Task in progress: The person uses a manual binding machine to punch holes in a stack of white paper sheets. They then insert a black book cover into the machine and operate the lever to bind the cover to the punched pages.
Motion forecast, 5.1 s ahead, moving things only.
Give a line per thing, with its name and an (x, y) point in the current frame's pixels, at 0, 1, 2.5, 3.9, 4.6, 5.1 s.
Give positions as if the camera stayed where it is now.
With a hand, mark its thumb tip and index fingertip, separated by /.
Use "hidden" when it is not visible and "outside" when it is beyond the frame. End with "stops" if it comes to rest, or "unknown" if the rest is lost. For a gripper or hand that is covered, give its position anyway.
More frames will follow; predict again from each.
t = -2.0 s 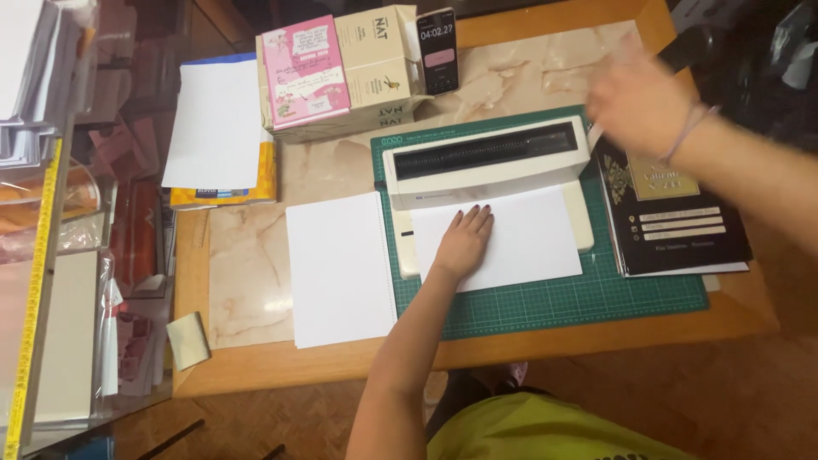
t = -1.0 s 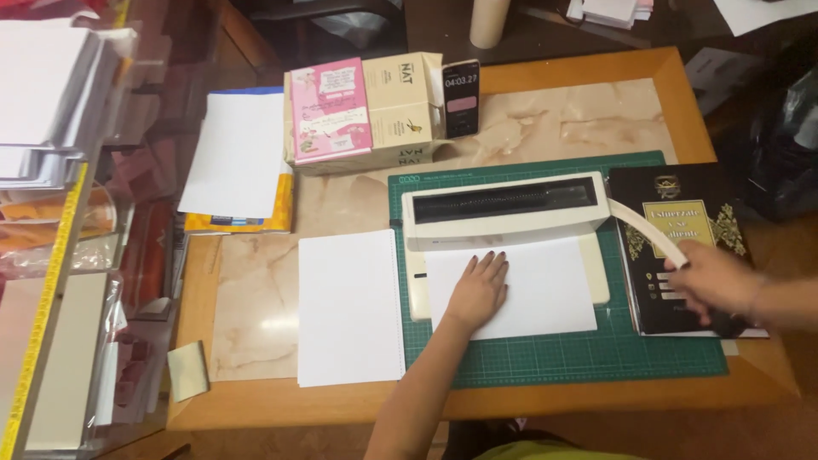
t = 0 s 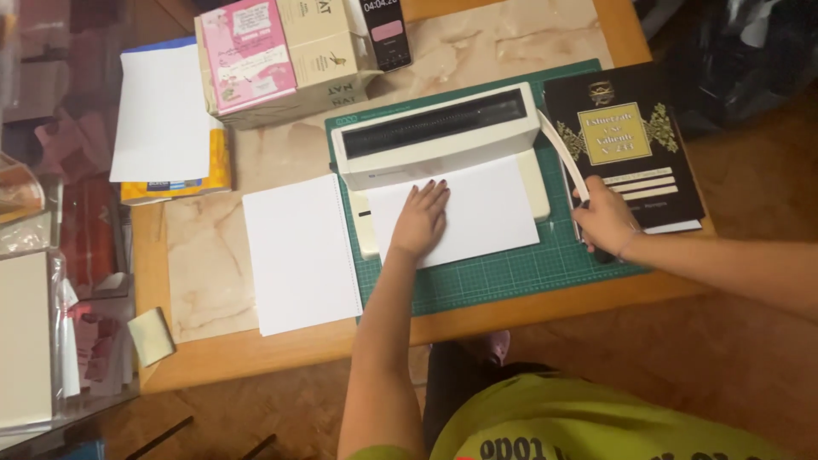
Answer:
binding machine lever with black grip: (578, 181) (587, 82) (546, 81) stops
thin batch of white paper sheets: (458, 212) (457, 215) (446, 181) (305, 255) (308, 258) hidden
left hand: (441, 213)/(450, 191) (446, 217)/(451, 191) (415, 210)/(423, 205) (257, 256)/(247, 243) (262, 246)/(244, 244) (262, 254)/(252, 250)
right hand: (578, 214)/(577, 200) (604, 116)/(590, 110) (557, 126)/(532, 122) (346, 268)/(349, 238) (341, 287)/(341, 240) (326, 271)/(341, 242)

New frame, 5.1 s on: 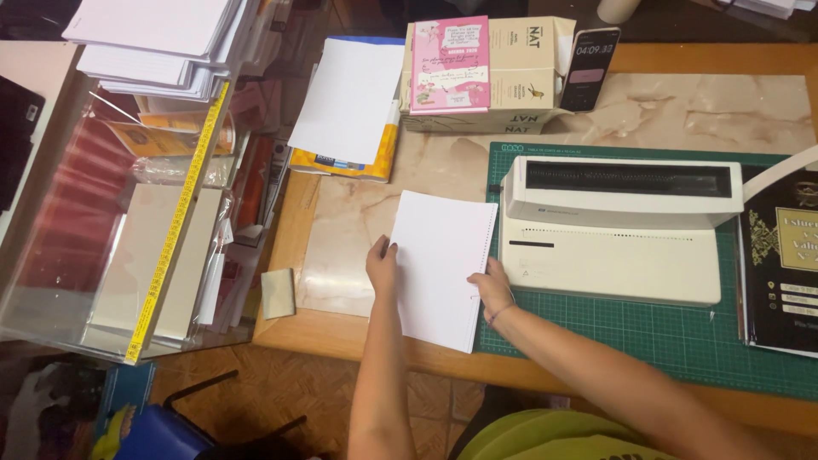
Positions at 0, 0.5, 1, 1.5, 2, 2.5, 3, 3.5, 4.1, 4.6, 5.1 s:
stack of punched white paper: (440, 270) (436, 271) (435, 268) (438, 260) (443, 182) (441, 191) (428, 216) (430, 210) (573, 208) (647, 200) (684, 181)
left hand: (395, 244)/(384, 237) (413, 263)/(401, 239) (449, 290)/(443, 271) (474, 281)/(447, 254) (434, 243)/(428, 222) (398, 227)/(397, 216) (406, 240)/(391, 227) (408, 241)/(398, 234) (533, 229)/(527, 219) (597, 206)/(586, 196) (626, 201)/(612, 193)
right hand: (464, 280)/(480, 256) (465, 236)/(459, 203) (454, 218)/(472, 198) (468, 200)/(465, 191) (503, 147)/(498, 132) (480, 194)/(479, 173) (450, 221)/(459, 189) (452, 227)/(465, 199) (596, 236)/(592, 219) (700, 270)/(700, 236) (721, 261)/(733, 214)

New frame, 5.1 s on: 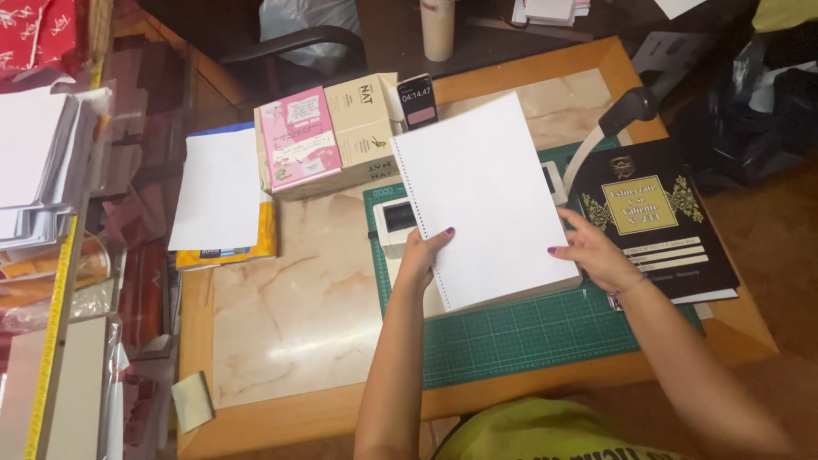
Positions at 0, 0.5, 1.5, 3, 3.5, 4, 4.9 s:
stack of punched white paper: (484, 202) (514, 121) (424, 183) (323, 142) stops
left hand: (457, 227)/(450, 220) (474, 192)/(472, 175) (402, 242)/(394, 229) (323, 190)/(317, 187) (321, 214)/(312, 209) (333, 215)/(334, 211) (556, 274)/(565, 264)
right hand: (550, 254)/(549, 210) (605, 199)/(610, 166) (482, 225)/(482, 204) (371, 180)/(374, 165) (388, 189)/(384, 170) (417, 207)/(411, 189) (643, 226)/(646, 214)

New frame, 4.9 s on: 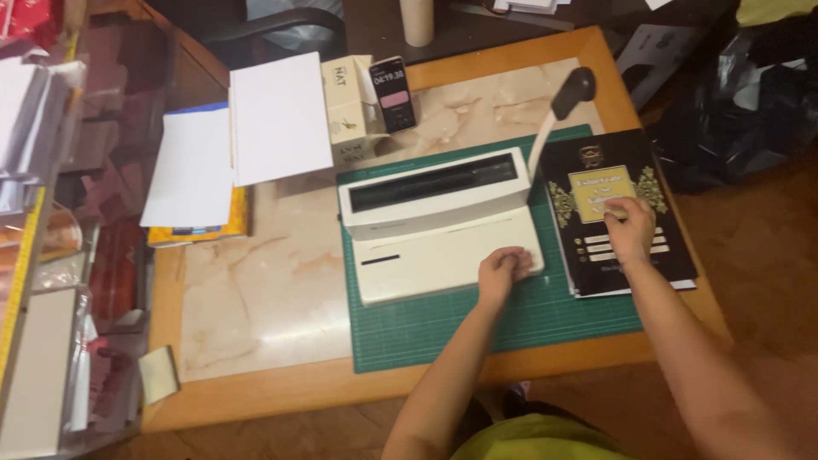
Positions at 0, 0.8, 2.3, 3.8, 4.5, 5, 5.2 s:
black book cover with gold label: (610, 212) (609, 212) (467, 278) (463, 264) (465, 262) (464, 269) (463, 269)
left hand: (515, 259)/(524, 249) (593, 265)/(569, 240) (416, 275)/(423, 260) (421, 327)/(423, 274) (396, 314)/(418, 279) (393, 310)/(416, 293) (396, 316)/(414, 293)
right hand: (605, 213)/(608, 201) (607, 223)/(638, 203) (535, 251)/(536, 234) (515, 304)/(490, 271) (540, 304)/(513, 255) (540, 312)/(511, 274) (540, 312)/(511, 274)

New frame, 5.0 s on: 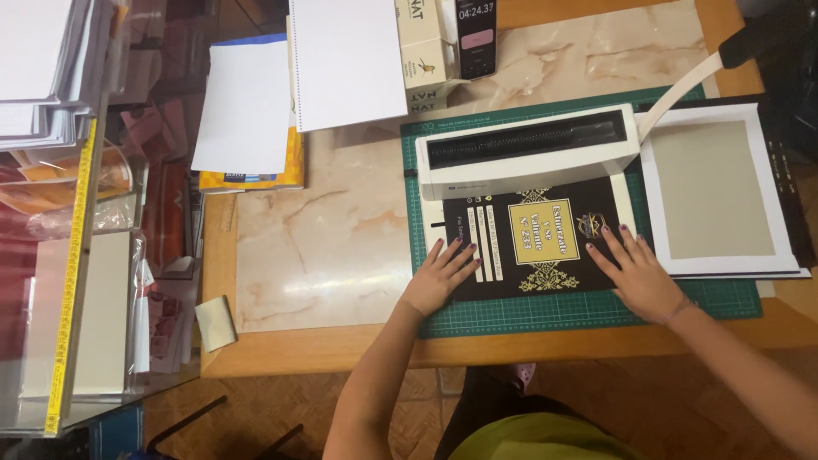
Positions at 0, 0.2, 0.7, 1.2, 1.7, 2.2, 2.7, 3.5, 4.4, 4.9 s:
black book cover with gold label: (534, 239) (534, 239) (533, 237) (534, 236) (535, 235) (534, 236) (533, 235) (517, 229) stops
left hand: (451, 275)/(480, 260) (454, 282)/(479, 261) (459, 284)/(468, 241) (457, 282)/(469, 238) (463, 278)/(467, 237) (457, 285)/(465, 235) (457, 271)/(463, 235) (461, 303)/(462, 238) (455, 302)/(462, 244) (455, 304)/(463, 246)
right hand: (610, 290)/(588, 247) (611, 290)/(588, 248) (611, 287)/(586, 245) (614, 283)/(587, 242) (618, 284)/(589, 241) (615, 288)/(587, 238) (616, 284)/(587, 239) (458, 231)/(442, 213) stops

